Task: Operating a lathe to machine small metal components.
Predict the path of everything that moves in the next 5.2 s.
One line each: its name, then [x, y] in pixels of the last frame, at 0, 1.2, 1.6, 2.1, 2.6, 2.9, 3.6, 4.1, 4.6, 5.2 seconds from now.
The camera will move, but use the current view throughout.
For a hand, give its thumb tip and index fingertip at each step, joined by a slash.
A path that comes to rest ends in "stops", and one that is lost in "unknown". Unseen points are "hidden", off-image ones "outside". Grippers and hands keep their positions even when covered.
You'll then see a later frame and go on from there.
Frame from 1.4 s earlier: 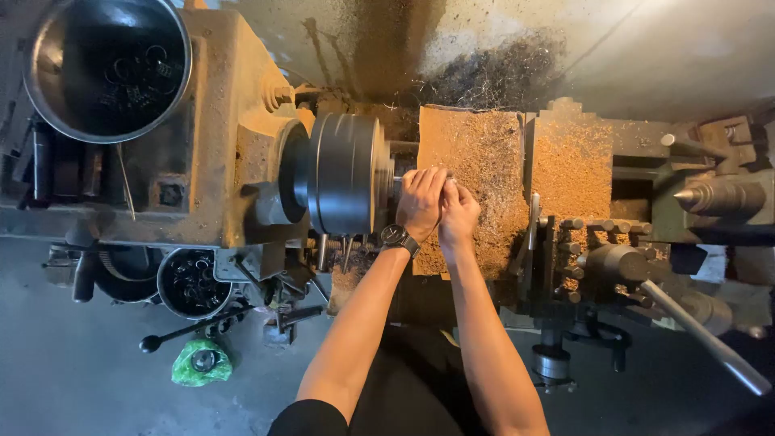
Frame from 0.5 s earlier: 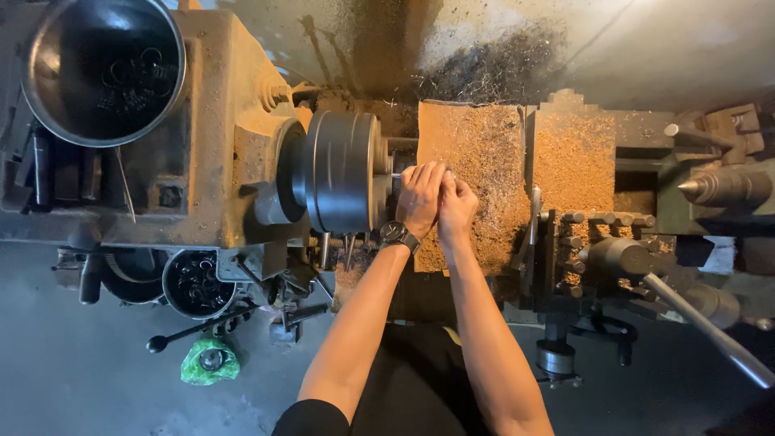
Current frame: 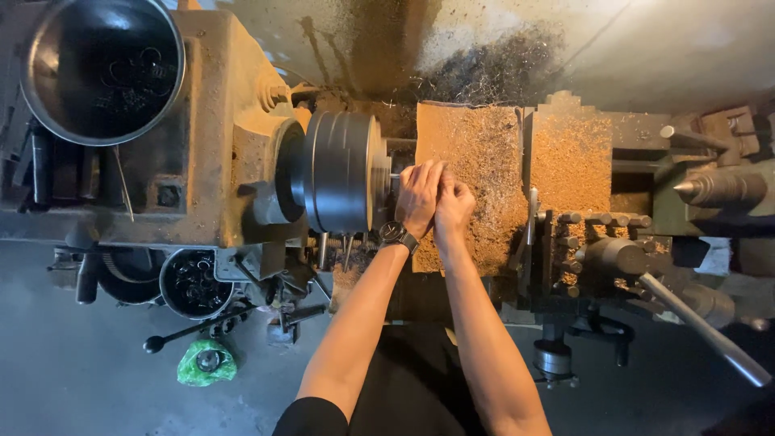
small slotted metal ring: hidden hidden [487, 200] [491, 264] [436, 251] [67, 68] hidden hidden hidden hidden
small slotted metal ring: hidden hidden hidden hidden hidden hidden hidden hidden [256, 325] [423, 281]
left hand: [438, 178]/[441, 160] [442, 179]/[443, 163] [445, 247]/[442, 230] [460, 272]/[466, 261] [432, 271]/[432, 261] [74, 67]/[49, 64] [77, 324]/[91, 318] [220, 289]/[214, 289] [258, 325]/[266, 324] [414, 282]/[422, 278]
right hand: [449, 172]/[439, 182] [450, 174]/[439, 178] [478, 201]/[482, 197] [481, 268]/[506, 249] [445, 271]/[464, 242] [417, 281]/[420, 261] [248, 327]/[245, 318] [251, 338]/[245, 322] [311, 327]/[304, 301] [417, 300]/[424, 269]

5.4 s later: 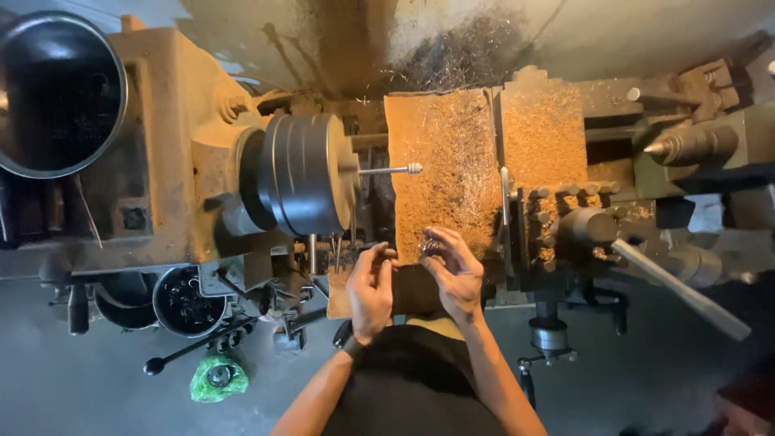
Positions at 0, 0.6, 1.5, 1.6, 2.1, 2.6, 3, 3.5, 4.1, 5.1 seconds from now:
small slotted metal ring: [431, 247] [416, 168] stops
left hand: [393, 262]/[394, 247] [409, 178]/[408, 152] [410, 167]/[409, 155] stops
right hand: [424, 260]/[432, 231] [417, 173]/[416, 166] [420, 167]/[413, 171] stops

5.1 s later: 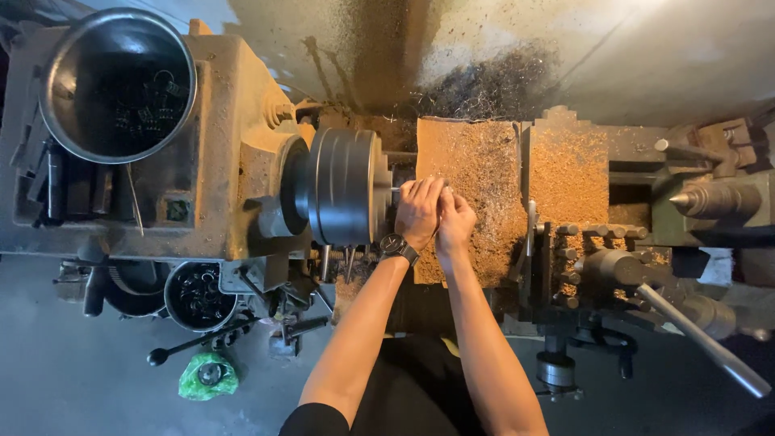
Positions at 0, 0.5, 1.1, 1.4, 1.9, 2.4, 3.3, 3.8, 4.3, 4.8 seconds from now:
small slotted metal ring: [446, 185] [447, 183] hidden hidden hidden [446, 193] [454, 236] [464, 199] [447, 187] [446, 185]
left hand: [440, 192]/[441, 178] [440, 192]/[442, 176] [438, 192]/[442, 178] [441, 192]/[443, 176] [440, 193]/[443, 178] [438, 209]/[437, 181] [439, 244]/[448, 241] [447, 214]/[441, 190] [442, 194]/[445, 179] [443, 191]/[441, 177]
right hand: [447, 189]/[438, 190] [446, 190]/[437, 192] [449, 188]/[440, 191] [448, 188]/[440, 192] [449, 187]/[440, 194] [458, 185]/[452, 195] [456, 248]/[460, 229] [471, 198]/[466, 192] [446, 194]/[445, 185] [448, 189]/[442, 184]

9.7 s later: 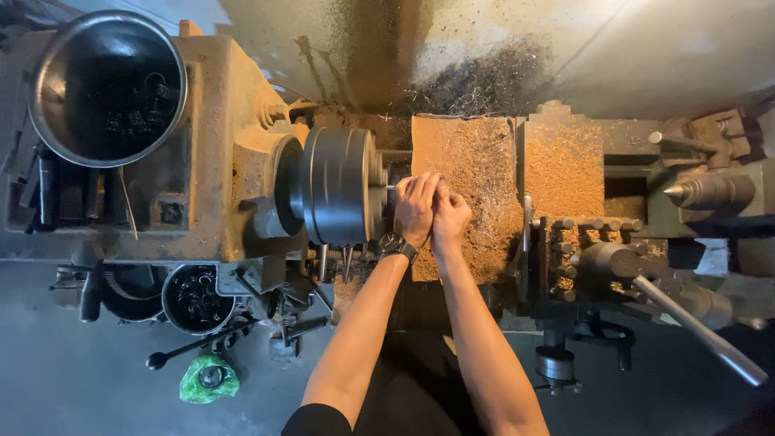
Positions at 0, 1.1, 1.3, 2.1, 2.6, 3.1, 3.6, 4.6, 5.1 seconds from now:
small slotted metal ring: [442, 179] [443, 182] [448, 190] [473, 235] [469, 241] [454, 256] [462, 269] [88, 93] hidden
left hand: [438, 187]/[439, 172] [438, 189]/[439, 176] [437, 189]/[439, 174] [448, 261]/[450, 250] [441, 254]/[455, 251] [446, 264]/[452, 257] [450, 280]/[454, 264] [77, 99]/[47, 96] [72, 338]/[58, 331]
right hand: [443, 184]/[436, 188] [445, 185]/[437, 184] [445, 183]/[435, 189] [466, 241]/[484, 221] [458, 250]/[479, 228] [452, 271]/[465, 244] [457, 290]/[471, 262] [420, 288]/[419, 267] [271, 337]/[269, 328]

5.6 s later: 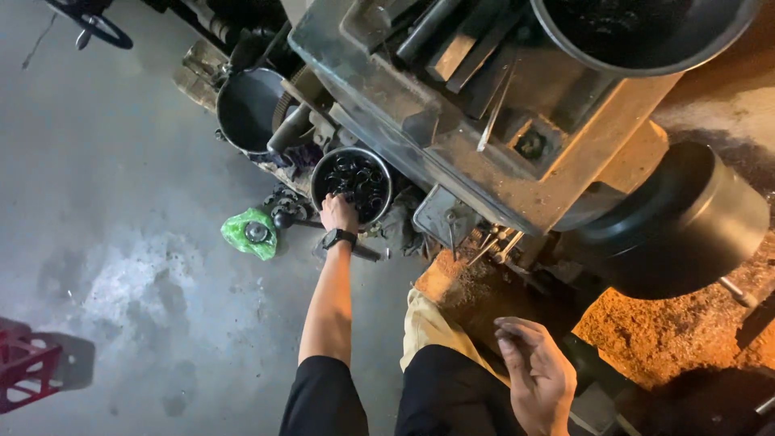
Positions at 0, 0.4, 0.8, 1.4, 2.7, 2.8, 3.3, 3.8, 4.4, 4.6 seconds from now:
small slotted metal ring: hidden [378, 258] [603, 405] [694, 394] [735, 292] [735, 290] [738, 289] [730, 288] [739, 288] hidden
left hand: [351, 204]/[345, 197] [381, 270]/[382, 263] [594, 418]/[616, 396] [711, 425]/[752, 410] [753, 306]/[766, 291] [758, 305]/[771, 291] [757, 305]/[771, 293] [741, 299]/[755, 288] [739, 294]/[751, 282] [739, 294]/[750, 283]
right hand: [504, 337]/[505, 324] [546, 346]/[546, 332] [648, 398]/[674, 373] [665, 391]/[666, 373] [716, 292]/[704, 278] [711, 288]/[693, 276] [715, 288]/[696, 277] [713, 289]/[698, 278] [731, 293]/[708, 279] [721, 287]/[692, 280]

